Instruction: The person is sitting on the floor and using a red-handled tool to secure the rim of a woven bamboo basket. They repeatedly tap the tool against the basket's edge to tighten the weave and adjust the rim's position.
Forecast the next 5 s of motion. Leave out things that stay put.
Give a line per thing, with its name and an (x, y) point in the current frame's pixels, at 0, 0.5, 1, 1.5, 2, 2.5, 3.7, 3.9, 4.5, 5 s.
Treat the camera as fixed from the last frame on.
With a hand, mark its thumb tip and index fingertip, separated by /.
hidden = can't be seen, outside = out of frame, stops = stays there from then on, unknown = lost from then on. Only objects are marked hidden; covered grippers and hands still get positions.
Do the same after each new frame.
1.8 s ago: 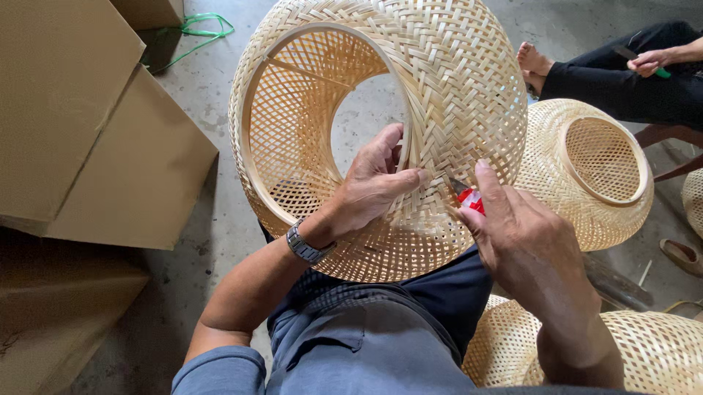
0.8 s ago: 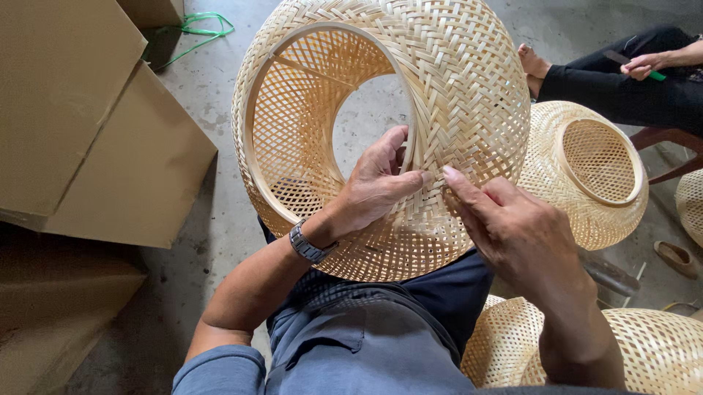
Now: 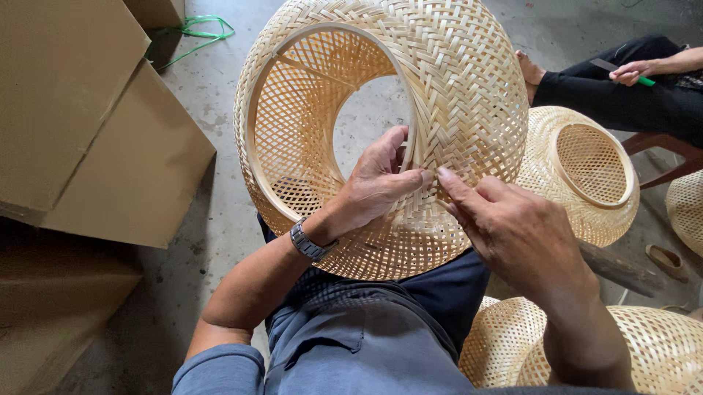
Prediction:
woven bamboo basket: (382, 133) (383, 134) (381, 130) (394, 148) (395, 148) (395, 148) (412, 156) stops
red-handled tool: (472, 213) (495, 217) (497, 209) (487, 198) (476, 200) (482, 181) (501, 204) (479, 200) (468, 199) (473, 200)
left hand: (429, 174)/(433, 137) (429, 177)/(431, 137) (430, 177)/(432, 134) (424, 183)/(441, 135) (424, 189)/(440, 146) (416, 178)/(439, 133) (434, 200)/(438, 168) (436, 207)/(439, 170) stops
right hand: (449, 215)/(443, 173) (461, 206)/(448, 170) (466, 198)/(455, 162) (474, 219)/(448, 170) (453, 219)/(425, 182) (452, 202)/(431, 177) (492, 207)/(497, 173) (469, 208)/(480, 167) (463, 210)/(468, 170) (468, 209)/(477, 168)

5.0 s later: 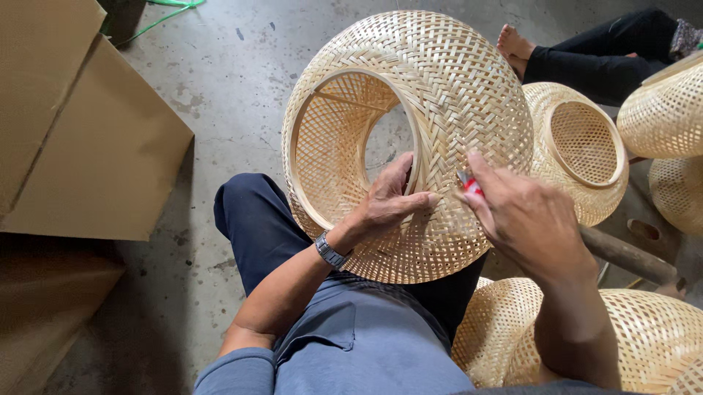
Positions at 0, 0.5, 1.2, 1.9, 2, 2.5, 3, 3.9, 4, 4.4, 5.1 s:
woven bamboo basket: (408, 147) (391, 138) (381, 113) (373, 115) (377, 117) (381, 130) (383, 132) (384, 132) (383, 131) (384, 131) (391, 145)
red-handled tool: (472, 188) (484, 243) (494, 191) (482, 197) (487, 200) (483, 225) (480, 212) (473, 173) (475, 178) (503, 189) (510, 176)
left hand: (434, 197)/(438, 162) (425, 130)/(423, 106) (400, 234)/(405, 189) (386, 203)/(378, 179) (390, 213)/(375, 190) (426, 199)/(420, 161) (424, 196)/(416, 174) (427, 203)/(424, 176) (428, 201)/(420, 177) (427, 202)/(425, 173) (418, 213)/(417, 186)
right hand: (467, 197)/(476, 154) (503, 217)/(484, 217) (517, 152)/(486, 147) (501, 164)/(478, 171) (509, 169)/(488, 178) (505, 193)/(480, 187) (543, 174)/(537, 155) (465, 188)/(466, 138) (464, 186)/(459, 147) (474, 177)/(463, 153) (487, 199)/(464, 143)

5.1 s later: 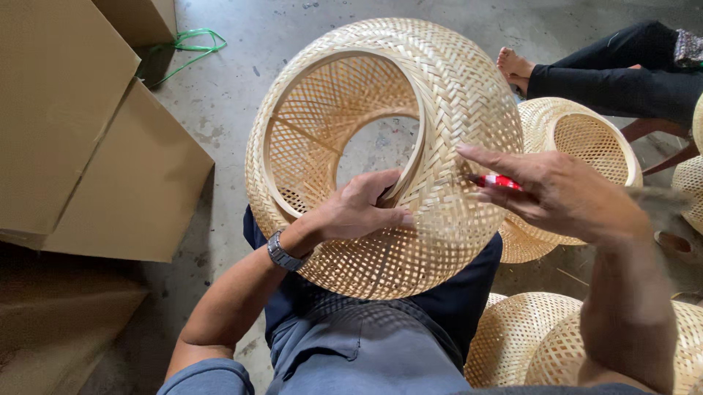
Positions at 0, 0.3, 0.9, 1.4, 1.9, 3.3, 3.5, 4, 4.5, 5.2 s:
woven bamboo basket: (384, 158) (387, 174) (388, 178) (391, 172) (383, 153) (378, 144) (367, 131) (358, 120) (359, 120) (367, 126)
red-handled tool: (501, 183) (488, 189) (486, 193) (587, 82) (494, 184) (518, 226) (493, 234) (458, 182) (449, 175) (521, 192)
left hand: (412, 221)/(412, 196) (400, 233)/(399, 206) (395, 233)/(399, 202) (399, 228)/(388, 208) (410, 213)/(403, 191) (408, 202)/(394, 186) (412, 195)/(396, 178) (421, 199)/(413, 162) stops
right hand: (480, 206)/(455, 154) (481, 211)/(449, 175) (466, 218)/(423, 196) (567, 71)/(586, 46) (477, 198)/(475, 149) (523, 172)/(506, 184) (502, 191)/(488, 193) (441, 184)/(462, 129) (437, 180)/(448, 137) (483, 155)/(471, 125)

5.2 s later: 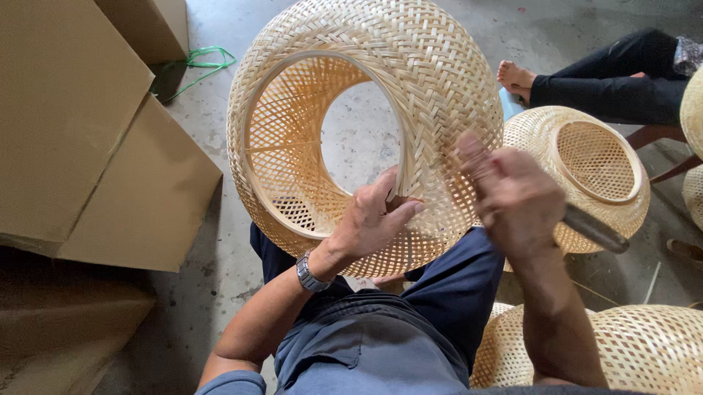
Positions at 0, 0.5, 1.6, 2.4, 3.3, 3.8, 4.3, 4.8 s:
woven bamboo basket: (366, 135) (363, 129) (387, 141) (384, 161) (396, 156) (392, 167) stops
red-handled tool: (516, 197) (490, 248) (485, 227) (487, 211) (474, 254) (483, 246) (490, 243) (486, 248)
left hand: (417, 206)/(412, 169) (413, 177)/(392, 168) (403, 211)/(409, 180) (416, 163)/(417, 155) (412, 143)/(420, 147) (404, 137)/(415, 135) (394, 123)/(402, 130) (383, 112)/(390, 116)
right hand: (479, 161)/(466, 133) (499, 200)/(483, 208) (505, 197)/(482, 194) (506, 172)/(478, 185) (492, 224)/(467, 232) (500, 216)/(478, 227) (505, 207)/(483, 226) (506, 220)/(471, 222)

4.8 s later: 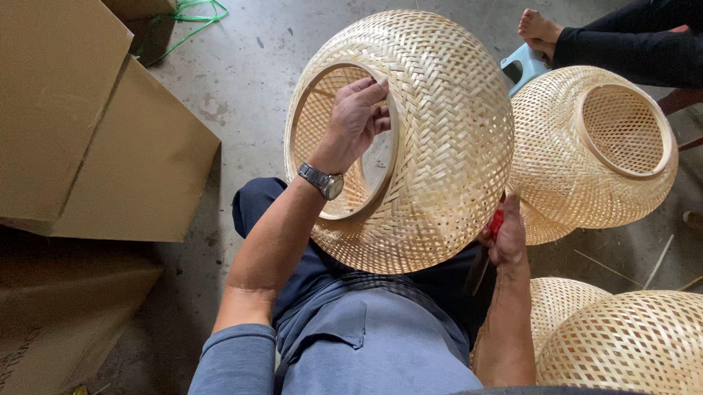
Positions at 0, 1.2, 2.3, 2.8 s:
woven bamboo basket: (400, 142) (382, 105) (396, 139) (397, 143)
red-handled tool: (495, 225) (469, 225) (488, 219) (487, 217)
left hand: (384, 79)/(393, 84) (365, 77)/(373, 61) (396, 119)/(404, 94) (382, 108)/(396, 102)
right hand: (518, 195)/(480, 197) (486, 187)/(462, 182) (506, 185)/(489, 199) (507, 181)/(486, 197)

